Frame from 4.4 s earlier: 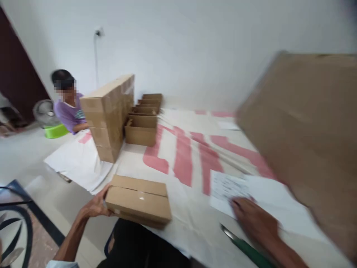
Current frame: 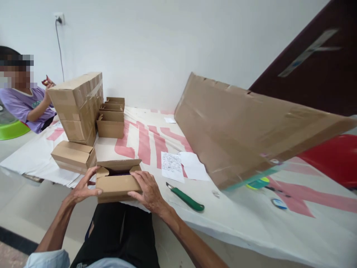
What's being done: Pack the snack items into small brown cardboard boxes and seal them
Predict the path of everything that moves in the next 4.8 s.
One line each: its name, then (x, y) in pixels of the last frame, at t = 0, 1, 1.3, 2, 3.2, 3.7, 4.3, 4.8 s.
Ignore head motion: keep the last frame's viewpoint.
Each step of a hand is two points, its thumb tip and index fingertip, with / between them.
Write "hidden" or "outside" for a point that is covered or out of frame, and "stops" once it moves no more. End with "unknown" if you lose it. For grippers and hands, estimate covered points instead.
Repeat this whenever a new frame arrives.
small brown cardboard box: (118, 182) (118, 182) (120, 181) (121, 181) (128, 187) (125, 185) stops
purple snack packet: hidden (118, 178) (118, 178) (118, 178) (124, 188) (122, 188) (126, 160) (109, 138)
left hand: (101, 191)/(100, 168) (99, 171)/(102, 166) (108, 184)/(103, 167) (100, 181)/(97, 164) (106, 204)/(105, 169) (108, 202)/(103, 167) (104, 178)/(97, 146) (110, 143)/(106, 129)
right hand: (129, 190)/(129, 174) (131, 188)/(130, 176) (139, 194)/(133, 188) (135, 197)/(134, 202) (137, 188)/(136, 189) (132, 184)/(135, 189) (136, 144)/(139, 147) (137, 130)/(125, 128)

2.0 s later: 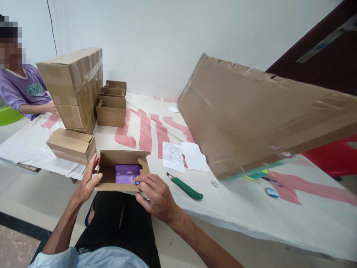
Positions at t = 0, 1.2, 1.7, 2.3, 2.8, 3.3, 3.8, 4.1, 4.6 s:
small brown cardboard box: (123, 172) (130, 178) (127, 176) stops
purple snack packet: (128, 174) (129, 178) (128, 177) (138, 146) (115, 123) (125, 122) (123, 132) (130, 108) (141, 87)
left hand: (100, 172)/(96, 154) (106, 194)/(105, 159) (108, 192)/(103, 157) (105, 170)/(96, 134) (113, 131)/(107, 115) (118, 125)/(118, 119) (118, 131)/(118, 131) (119, 110)/(118, 102) (123, 92)/(123, 74)
right hand: (138, 188)/(136, 193) (137, 177)/(136, 178) (133, 174)/(136, 179) (145, 132)/(146, 135) (147, 115)/(130, 114) (137, 116)/(132, 124) (133, 128)/(128, 134) (144, 108)/(138, 104) (172, 88)/(154, 78)

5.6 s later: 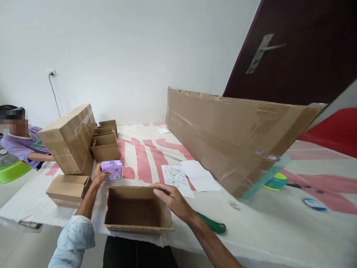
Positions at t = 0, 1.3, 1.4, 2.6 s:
small brown cardboard box: (138, 210) (157, 209) (154, 209) (118, 164)
purple snack packet: (112, 170) (113, 147) (112, 147) (104, 147)
left hand: (111, 174)/(105, 165) (116, 150)/(114, 151) unknown
right hand: (152, 188)/(147, 190) (178, 195)/(171, 195) (178, 197)/(171, 195) (136, 156)/(135, 160)

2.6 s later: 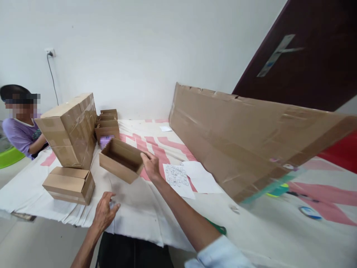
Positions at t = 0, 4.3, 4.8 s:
small brown cardboard box: (122, 160) (99, 150) (99, 150)
small brown cardboard box: (69, 185) (113, 209) (124, 209)
green utility knife: (218, 229) (193, 226) (199, 244)
left hand: (117, 205)/(117, 197) (91, 221)/(86, 196) (100, 231)/(94, 202)
right hand: (141, 153)/(138, 156) (192, 227)/(192, 220) (159, 219)/(156, 206)

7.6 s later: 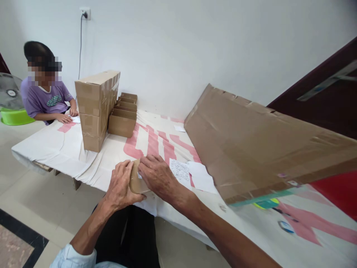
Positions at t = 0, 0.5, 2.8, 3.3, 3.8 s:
right hand: (140, 167)/(139, 171) (140, 167)/(140, 172) (189, 173)/(188, 175) (188, 174)/(187, 173) (190, 173)/(186, 173)

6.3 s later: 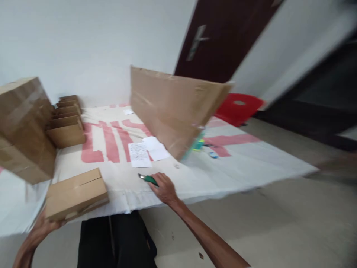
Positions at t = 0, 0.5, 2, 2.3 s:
small brown cardboard box: (76, 196) (82, 200) (91, 204) (92, 203)
green utility knife: (151, 179) (152, 186) (99, 189) (97, 187)
left hand: (72, 215)/(66, 192) (64, 225)/(53, 192) (78, 231)/(67, 208) (78, 230)/(67, 206)
right hand: (151, 182)/(149, 179) (151, 187)/(152, 184) (93, 191)/(99, 193) (95, 188)/(104, 185)

